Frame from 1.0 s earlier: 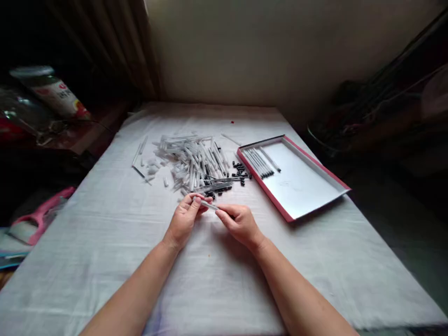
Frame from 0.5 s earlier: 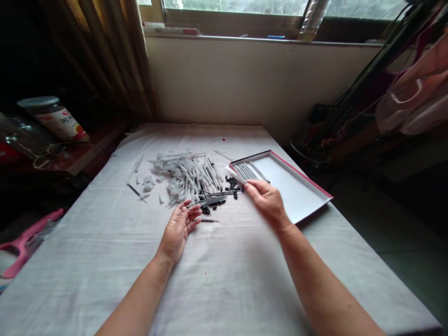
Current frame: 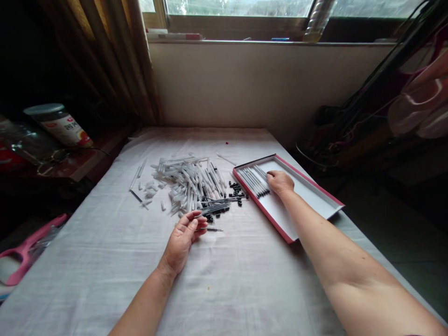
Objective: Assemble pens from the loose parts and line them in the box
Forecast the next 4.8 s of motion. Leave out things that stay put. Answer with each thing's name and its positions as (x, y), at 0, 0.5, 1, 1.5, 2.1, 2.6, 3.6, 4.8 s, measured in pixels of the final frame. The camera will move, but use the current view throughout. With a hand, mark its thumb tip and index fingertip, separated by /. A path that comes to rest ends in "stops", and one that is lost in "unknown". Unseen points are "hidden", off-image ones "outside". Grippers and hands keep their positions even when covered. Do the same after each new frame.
translucent white pen barrel: hidden hidden hidden hidden hidden (207, 218) (198, 215) (196, 215)
left hand: (199, 220)/(199, 214) (199, 220)/(200, 214) (199, 220)/(200, 214) (198, 220)/(198, 215) (193, 219)/(196, 214) (203, 231)/(202, 218) (193, 223)/(195, 216) (193, 222)/(196, 213)
right hand: (268, 176)/(266, 175) (263, 177)/(259, 176) (263, 177)/(260, 175) (241, 171)/(240, 169) (227, 179)/(226, 178) (219, 212)/(218, 210) (220, 185)/(220, 185) (222, 218)/(218, 213)

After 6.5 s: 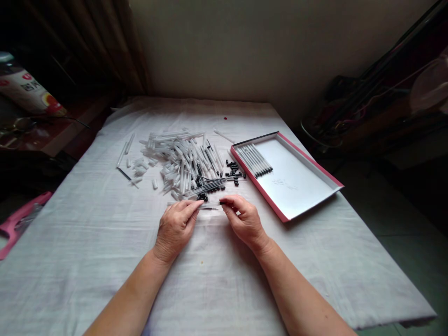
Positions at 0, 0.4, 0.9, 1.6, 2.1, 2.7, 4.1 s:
left hand: (197, 210)/(203, 202) (199, 212)/(205, 205) (198, 212)/(205, 204) (198, 212)/(205, 204) (198, 212)/(205, 205) (197, 210)/(195, 207) (170, 197)/(176, 191)
right hand: (224, 205)/(218, 202) (224, 203)/(225, 216) (224, 205)/(223, 211) (226, 207)/(224, 206) (224, 208)/(222, 205) (230, 203)/(228, 201) (225, 210)/(221, 207)

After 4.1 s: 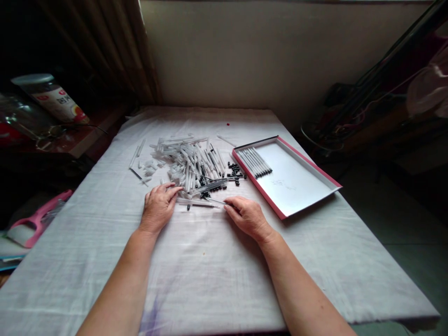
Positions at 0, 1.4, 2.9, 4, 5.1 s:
translucent white pen barrel: (218, 202) (211, 207) (267, 153) hidden (263, 158)
left hand: (176, 195)/(181, 189) (195, 207)/(199, 202) (203, 211)/(207, 208) (201, 209)/(206, 208) (200, 204)/(199, 190)
right hand: (226, 207)/(222, 204) (222, 211)/(216, 208) (274, 157)/(272, 155) (246, 151)/(243, 149) (213, 200)/(210, 198)

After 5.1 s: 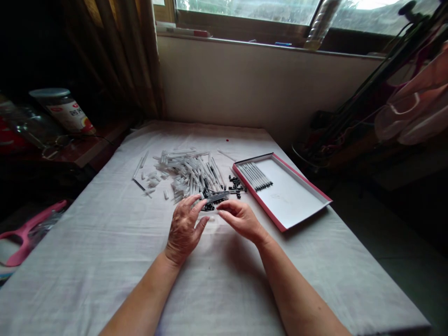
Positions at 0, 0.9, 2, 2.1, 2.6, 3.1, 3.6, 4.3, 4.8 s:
translucent white pen barrel: (208, 213) (205, 207) (206, 207) (207, 208) (212, 209) (209, 208) (209, 209) (217, 212) (217, 212)
thin ink refill: hidden (225, 192) (236, 194) (232, 195) hidden hidden hidden hidden hidden
left hand: (207, 216)/(207, 203) (200, 214)/(203, 207) (200, 213)/(203, 208) (201, 214)/(205, 208) (205, 217)/(209, 209) (205, 217)/(208, 210) (205, 218)/(208, 212) (208, 220)/(212, 213) (208, 220)/(213, 213)
right hand: (219, 212)/(216, 211) (232, 189)/(231, 190) (252, 191)/(248, 194) (248, 193)/(243, 196) (215, 218)/(217, 195) (228, 203)/(225, 199) (231, 204)/(227, 203) (232, 210)/(233, 208) (230, 210)/(229, 207)

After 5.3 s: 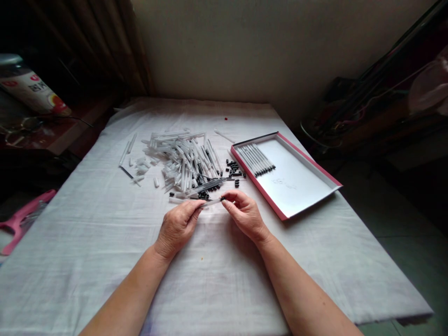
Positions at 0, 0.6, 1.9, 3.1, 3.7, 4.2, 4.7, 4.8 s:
small black end plug: (223, 199) (225, 206) (225, 207) (224, 208) (226, 204) hidden hidden hidden
left hand: (200, 211)/(206, 204) (201, 214)/(210, 207) (200, 214)/(208, 208) (201, 213)/(208, 206) (196, 210)/(195, 209) (190, 205)/(189, 203) (179, 197)/(180, 193) (178, 197)/(179, 194)
right hand: (224, 202)/(222, 199) (225, 205)/(231, 220) (225, 206)/(223, 210) (224, 208)/(223, 210) (228, 205)/(227, 210) (222, 210)/(218, 208) (226, 208)/(222, 206) (226, 208)/(222, 206)

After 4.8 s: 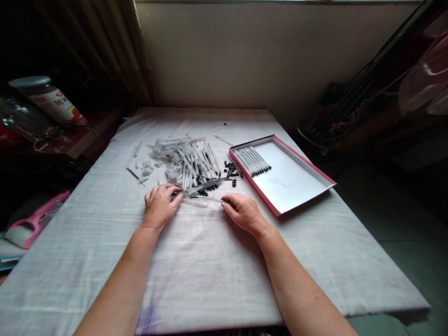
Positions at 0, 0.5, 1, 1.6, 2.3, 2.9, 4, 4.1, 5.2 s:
translucent white pen barrel: (212, 200) (212, 199) (206, 200) (204, 203) (204, 206) (235, 170) (261, 157) stops
translucent pen cap: hidden (168, 184) (181, 194) (191, 199) hidden hidden hidden hidden hidden
left hand: (180, 195)/(180, 192) (168, 190)/(169, 184) (178, 190)/(177, 190) (193, 198)/(192, 196) (199, 203)/(197, 203) (189, 194)/(190, 192) (192, 195)/(194, 196) stops
right hand: (223, 204)/(220, 203) (223, 205)/(219, 203) (218, 207)/(214, 206) (216, 209)/(213, 208) (212, 212)/(206, 211) (243, 178)/(239, 175) (261, 155)/(260, 153) (261, 155)/(260, 153) (218, 166)/(221, 166)

